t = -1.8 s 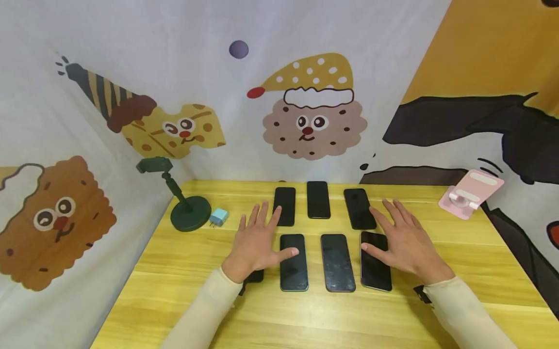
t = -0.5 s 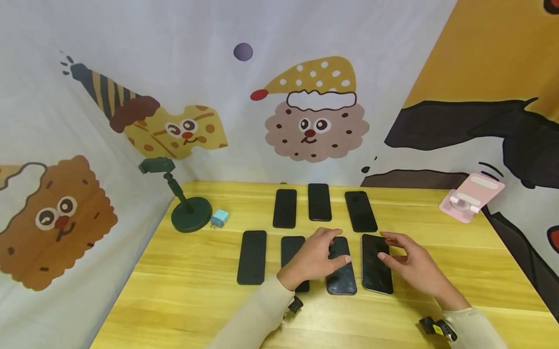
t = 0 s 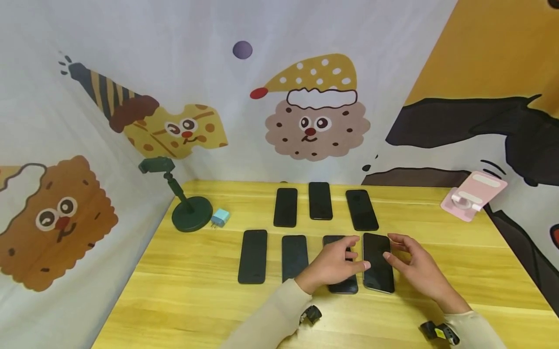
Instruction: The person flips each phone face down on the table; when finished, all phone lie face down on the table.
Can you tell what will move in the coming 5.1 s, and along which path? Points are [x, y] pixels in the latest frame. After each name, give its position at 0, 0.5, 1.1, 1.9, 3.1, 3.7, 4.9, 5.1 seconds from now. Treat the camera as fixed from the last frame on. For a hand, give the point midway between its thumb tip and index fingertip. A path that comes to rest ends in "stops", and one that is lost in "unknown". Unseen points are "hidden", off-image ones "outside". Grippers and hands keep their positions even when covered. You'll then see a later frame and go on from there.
white phone: [378, 263] [378, 263] [380, 262] [380, 262] [391, 254] [389, 253] [385, 260] [385, 261]
left hand: [368, 251] [376, 256] [372, 251] [380, 252] [379, 248] [377, 249] stops
right hand: [388, 245] [390, 246] [390, 250] [377, 252] [401, 245] [399, 246] [395, 254] [396, 255]

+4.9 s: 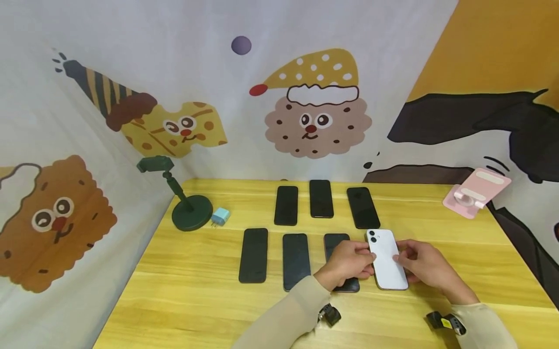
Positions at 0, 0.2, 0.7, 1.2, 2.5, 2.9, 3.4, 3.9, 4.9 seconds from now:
left hand: [376, 252] [377, 252] [374, 253] [348, 247] [330, 246] [339, 249] [347, 250] [339, 250] [338, 247]
right hand: [397, 253] [398, 254] [396, 250] [373, 243] [346, 251] [341, 245] [344, 247] [355, 245] [358, 253]

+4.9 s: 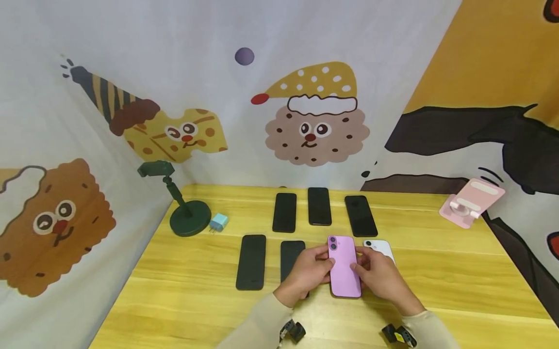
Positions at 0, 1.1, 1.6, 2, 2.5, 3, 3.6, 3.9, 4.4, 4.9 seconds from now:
light blue phone: [293, 268] [293, 268] [293, 268] [293, 268] [293, 268] [300, 271] [303, 269] [307, 267] [312, 271] [311, 263]
left hand: [336, 254] [334, 256] [313, 249] [294, 249] [285, 253] [286, 252] [296, 252] [304, 252] [312, 259] [301, 254]
right hand: [355, 260] [354, 260] [334, 251] [321, 247] [311, 254] [311, 258] [309, 257] [309, 254] [312, 255] [318, 249]

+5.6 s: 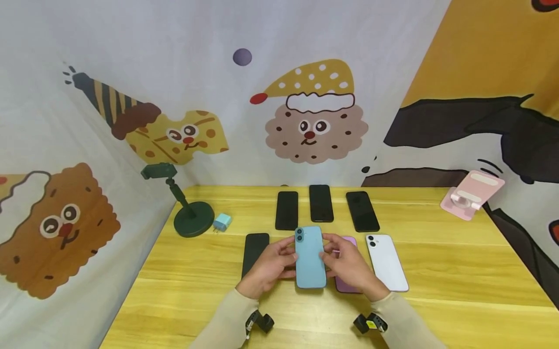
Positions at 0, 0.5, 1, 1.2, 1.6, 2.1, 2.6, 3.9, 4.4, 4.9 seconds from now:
black phone: [255, 259] [255, 259] [255, 259] [255, 259] [255, 259] [255, 259] [256, 259] [256, 257] [262, 258] [268, 258]
left hand: [299, 248] [305, 250] [305, 253] [303, 252] [289, 246] [257, 242] [246, 245] [251, 244] [263, 246] [266, 251]
right hand: [321, 246] [323, 255] [321, 262] [321, 259] [313, 250] [290, 243] [269, 246] [262, 250] [265, 242] [269, 244]

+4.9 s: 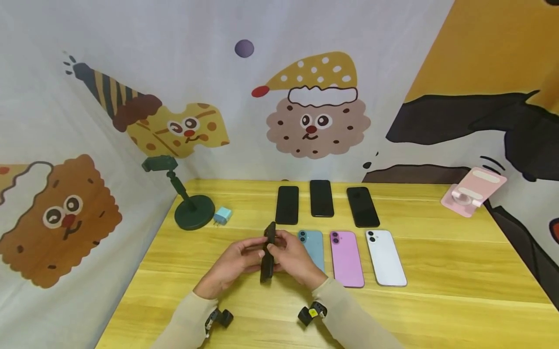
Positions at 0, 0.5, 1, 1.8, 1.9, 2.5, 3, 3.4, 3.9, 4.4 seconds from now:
left hand: [266, 246] [264, 241] [259, 240] [260, 239] [261, 239] [263, 242] [261, 241] [266, 234] [275, 216] [279, 200]
right hand: [269, 238] [271, 231] [272, 234] [279, 241] [279, 242] [280, 244] [286, 243] [286, 236] [286, 222] [292, 199]

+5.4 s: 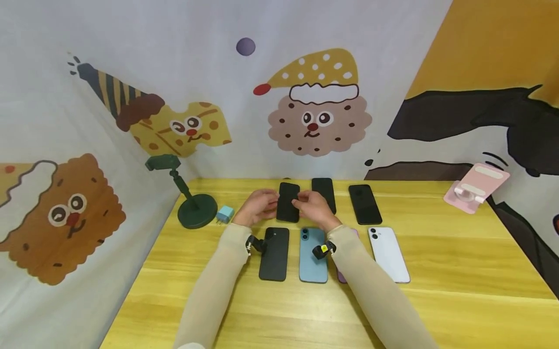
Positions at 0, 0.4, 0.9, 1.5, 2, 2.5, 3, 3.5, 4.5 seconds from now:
left hand: [278, 193] [279, 196] [285, 196] [291, 201] [284, 196] [283, 196] [283, 198] [285, 200] [310, 193]
right hand: [296, 197] [293, 198] [292, 193] [296, 194] [297, 188] [302, 192] [302, 199] [303, 200] [327, 190]

